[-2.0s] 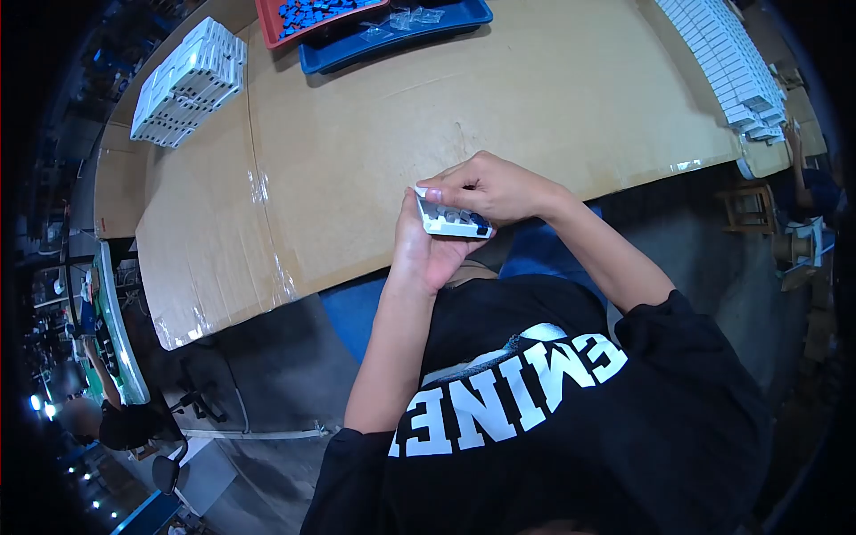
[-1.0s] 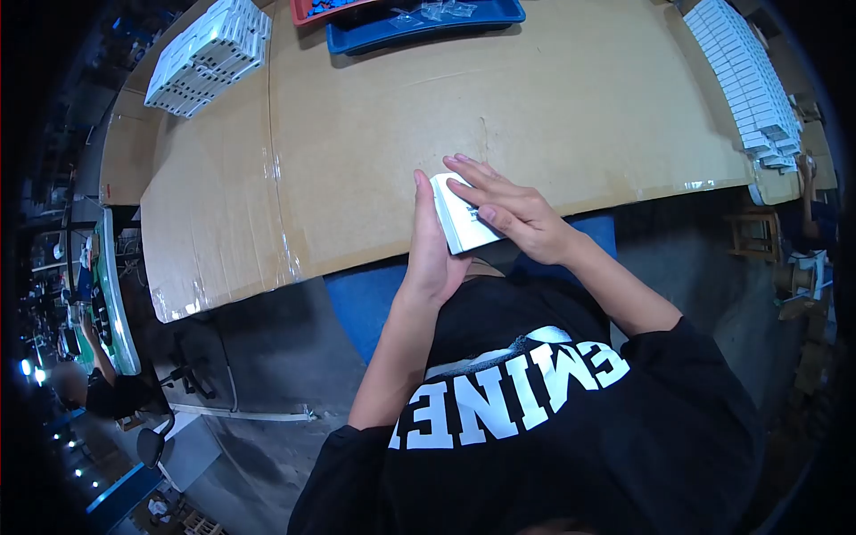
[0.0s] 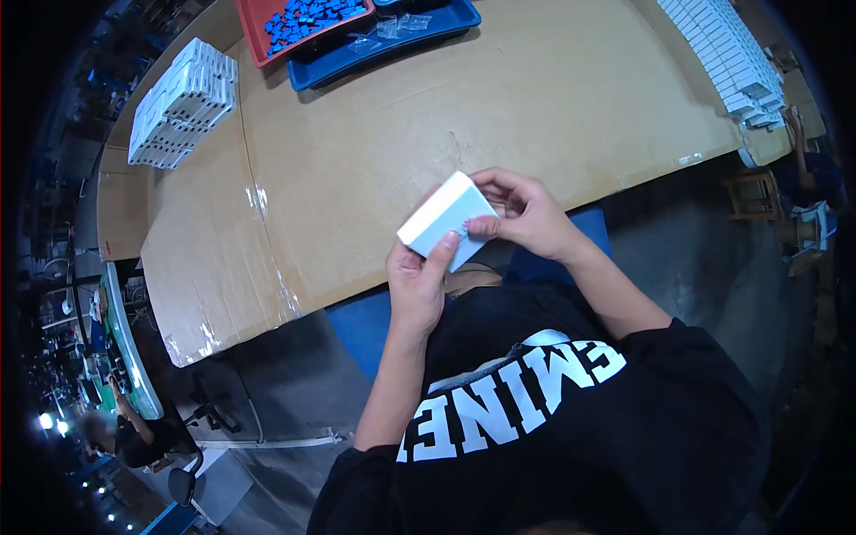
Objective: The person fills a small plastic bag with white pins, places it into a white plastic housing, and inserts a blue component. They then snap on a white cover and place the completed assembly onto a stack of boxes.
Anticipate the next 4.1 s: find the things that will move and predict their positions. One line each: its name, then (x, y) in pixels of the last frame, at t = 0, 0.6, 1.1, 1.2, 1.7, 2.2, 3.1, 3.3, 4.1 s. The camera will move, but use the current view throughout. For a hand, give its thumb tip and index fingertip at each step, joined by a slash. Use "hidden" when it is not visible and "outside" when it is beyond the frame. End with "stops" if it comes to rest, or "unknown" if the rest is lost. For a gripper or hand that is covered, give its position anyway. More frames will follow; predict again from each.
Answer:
white plastic housing with cover: (449, 222) (455, 219) (465, 235) (465, 235) (460, 221) (474, 219) (524, 165) (629, 136) (765, 160)
left hand: (450, 235)/(433, 195) (457, 233)/(440, 194) (469, 256)/(457, 218) (467, 256)/(457, 221) (456, 245)/(437, 212) (427, 232)/(444, 210) (520, 250)/(493, 194) (533, 235)/(528, 199) (685, 179)/(696, 159)
right hand: (471, 228)/(462, 193) (465, 236)/(461, 204) (484, 249)/(473, 218) (483, 250)/(473, 222) (486, 230)/(473, 195) (504, 197)/(485, 185) (513, 207)/(526, 125) (626, 152)/(635, 104) (775, 163)/(768, 152)

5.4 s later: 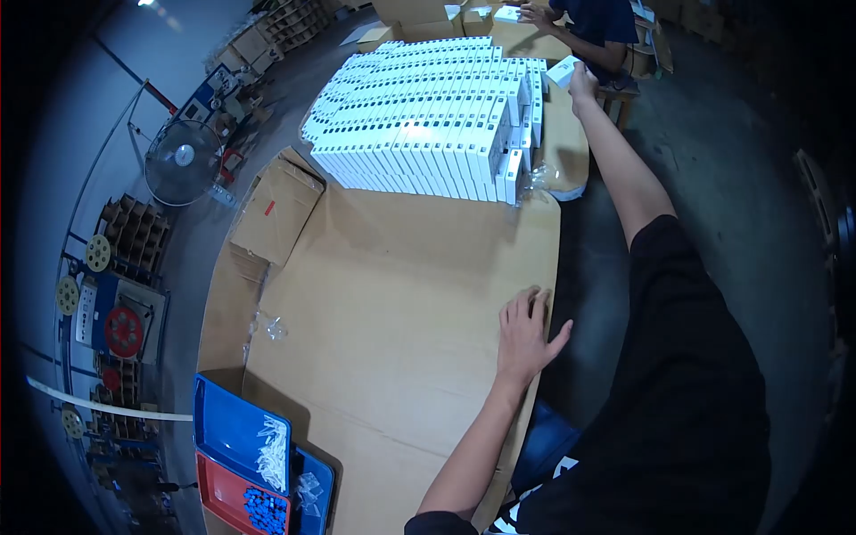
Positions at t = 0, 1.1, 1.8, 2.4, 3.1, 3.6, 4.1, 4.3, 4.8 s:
white plastic housing with cover: (564, 71) (509, 56) hidden hidden hidden hidden hidden hidden hidden
left hand: (568, 322)/(546, 291) (561, 319)/(539, 287) (564, 322)/(539, 294) (550, 402)/(541, 407) outside outside outside stops
right hand: (573, 61)/(567, 66) (500, 51)/(510, 54) (508, 45)/(505, 45) (583, 392)/(577, 388) outside/(479, 531) outside outside outside outside

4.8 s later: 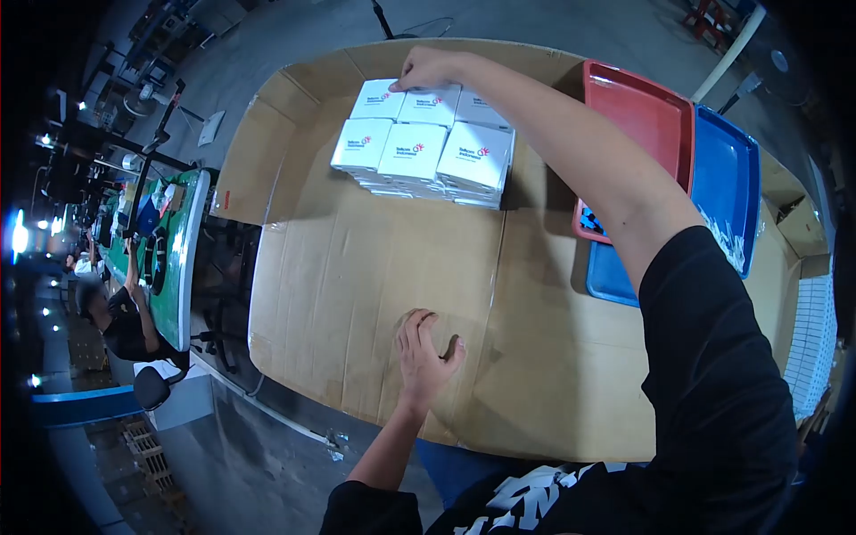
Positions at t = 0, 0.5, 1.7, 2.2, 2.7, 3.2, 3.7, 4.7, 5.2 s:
white plastic housing with cover: (379, 99) (388, 33) (639, 515) (635, 506) (628, 485) (618, 480) (618, 477) stops
left hand: (456, 342)/(435, 318) (456, 345)/(436, 324) (634, 504)/(650, 486) (638, 491)/(648, 476) (626, 472)/(636, 456) (614, 466)/(619, 449) (616, 470)/(620, 432) (616, 463)/(625, 451) (615, 460)/(621, 445)
right hand: (392, 94)/(410, 90) (411, 26)/(415, 14) (628, 521)/(671, 489) (613, 516)/(649, 489) (615, 507)/(637, 469) (618, 508)/(629, 471) (613, 503)/(628, 464) (608, 494)/(633, 453) (614, 495)/(627, 453)

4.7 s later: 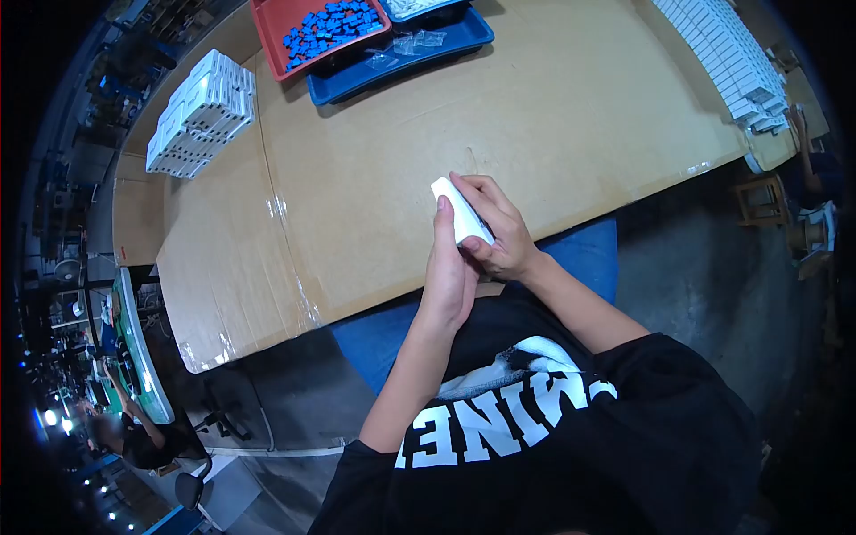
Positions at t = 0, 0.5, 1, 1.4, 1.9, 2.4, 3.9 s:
white plastic housing with cover: (463, 214) (456, 214) (455, 215) (416, 219) (413, 219) (416, 219) (386, 249)
left hand: (438, 201)/(473, 196) (438, 201)/(468, 198) (435, 203)/(465, 197) (407, 210)/(395, 184) (402, 218)/(386, 180) (409, 220)/(390, 181) (403, 304)/(349, 202)
right hand: (461, 248)/(457, 177) (472, 244)/(454, 186) (477, 241)/(451, 184) (436, 242)/(424, 205) (436, 248)/(421, 203) (437, 244)/(423, 204) (399, 273)/(390, 218)

